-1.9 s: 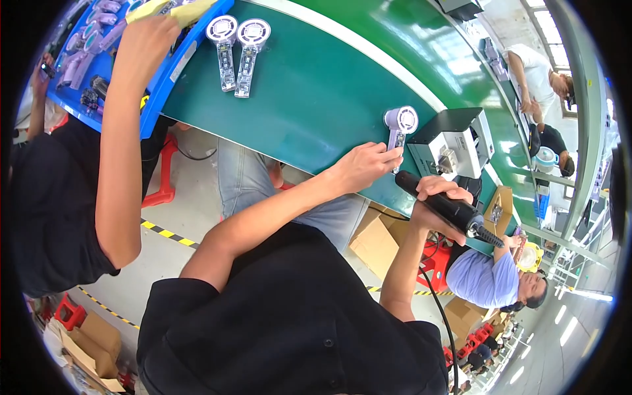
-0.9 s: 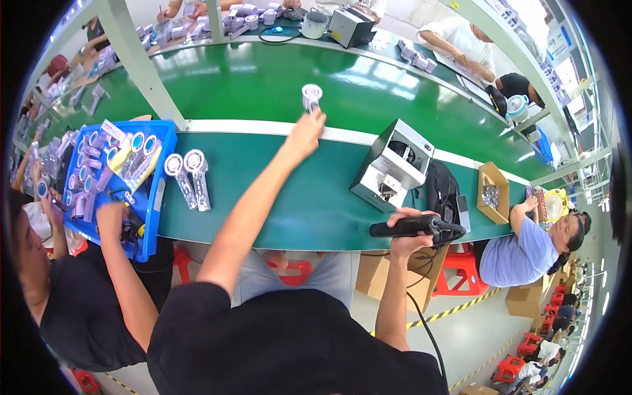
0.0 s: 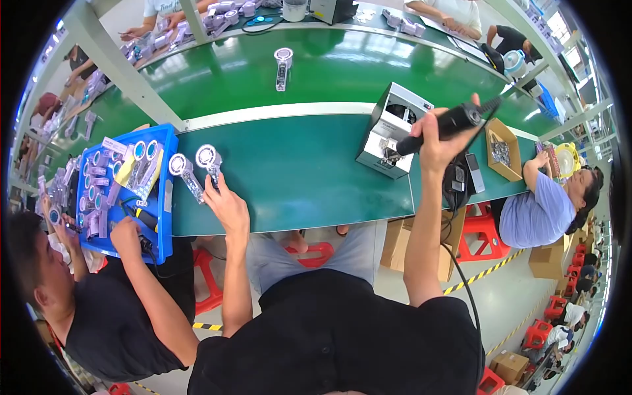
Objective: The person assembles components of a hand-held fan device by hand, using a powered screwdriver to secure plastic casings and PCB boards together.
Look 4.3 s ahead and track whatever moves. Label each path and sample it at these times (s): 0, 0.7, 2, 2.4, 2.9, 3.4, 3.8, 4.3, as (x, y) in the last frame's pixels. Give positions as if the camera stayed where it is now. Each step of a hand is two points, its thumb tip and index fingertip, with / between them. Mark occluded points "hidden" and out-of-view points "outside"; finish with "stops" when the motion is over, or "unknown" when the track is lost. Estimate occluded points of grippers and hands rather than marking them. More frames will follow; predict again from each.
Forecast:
black electric screwdriver: (444, 124) (414, 133) (388, 142) (440, 124) (429, 122) (393, 135) (367, 139) (366, 141)
lilac hand-held fan: (211, 168) (331, 168) stops
left hand: (226, 191)/(220, 174) (337, 198)/(335, 179) (338, 199)/(335, 179) (339, 202)/(336, 180) (340, 204)/(337, 180) (343, 205)/(339, 179) stops
right hand: (425, 114)/(473, 98) (396, 121)/(439, 99) (362, 136)/(403, 114) (422, 108)/(461, 94) (414, 107)/(446, 89) (377, 123)/(417, 95) (342, 134)/(386, 101) (333, 140)/(371, 110)

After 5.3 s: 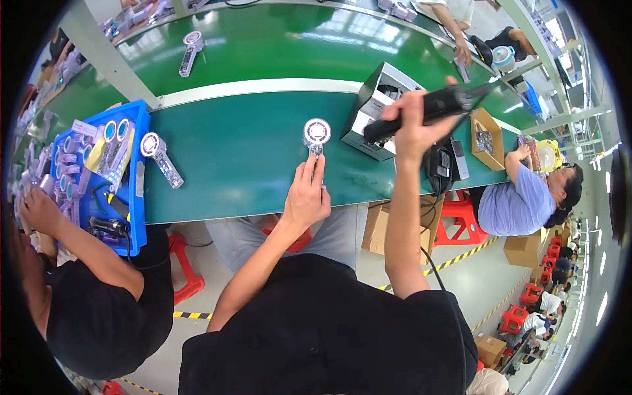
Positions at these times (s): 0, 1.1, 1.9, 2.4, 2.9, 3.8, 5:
black electric screwdriver: (423, 111) (389, 144) (386, 152) (367, 170) (419, 150) (420, 99) (400, 149)
left hand: (321, 188)/(321, 157) (319, 179)/(325, 166) (319, 181)/(325, 166) (319, 181)/(325, 166) (328, 178)/(329, 173) (316, 179)/(322, 171) (318, 179)/(328, 164)
right hand: (405, 92)/(446, 78) (374, 134)/(411, 106) (368, 146)/(404, 116) (337, 174)/(372, 141) (413, 138)/(439, 124) (406, 83)/(430, 70) (390, 142)/(415, 117)

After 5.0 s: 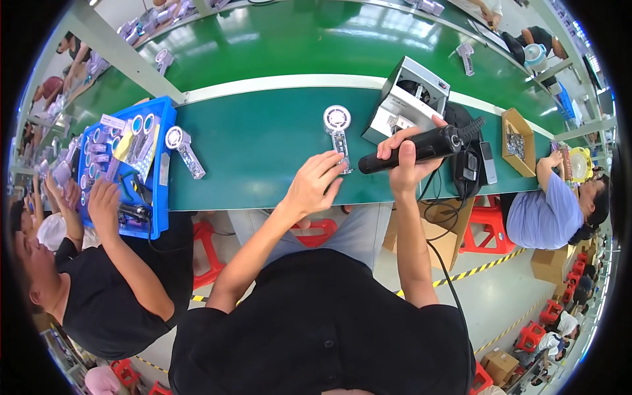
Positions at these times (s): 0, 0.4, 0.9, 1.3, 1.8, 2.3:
black electric screwdriver: (417, 149) (409, 154) (404, 159) (404, 156) (402, 158) (400, 169)
right hand: (404, 141)/(434, 115) (392, 148)/(426, 119) (383, 156)/(416, 128) (383, 155)/(417, 124) (379, 156)/(414, 126) (373, 171)/(403, 145)

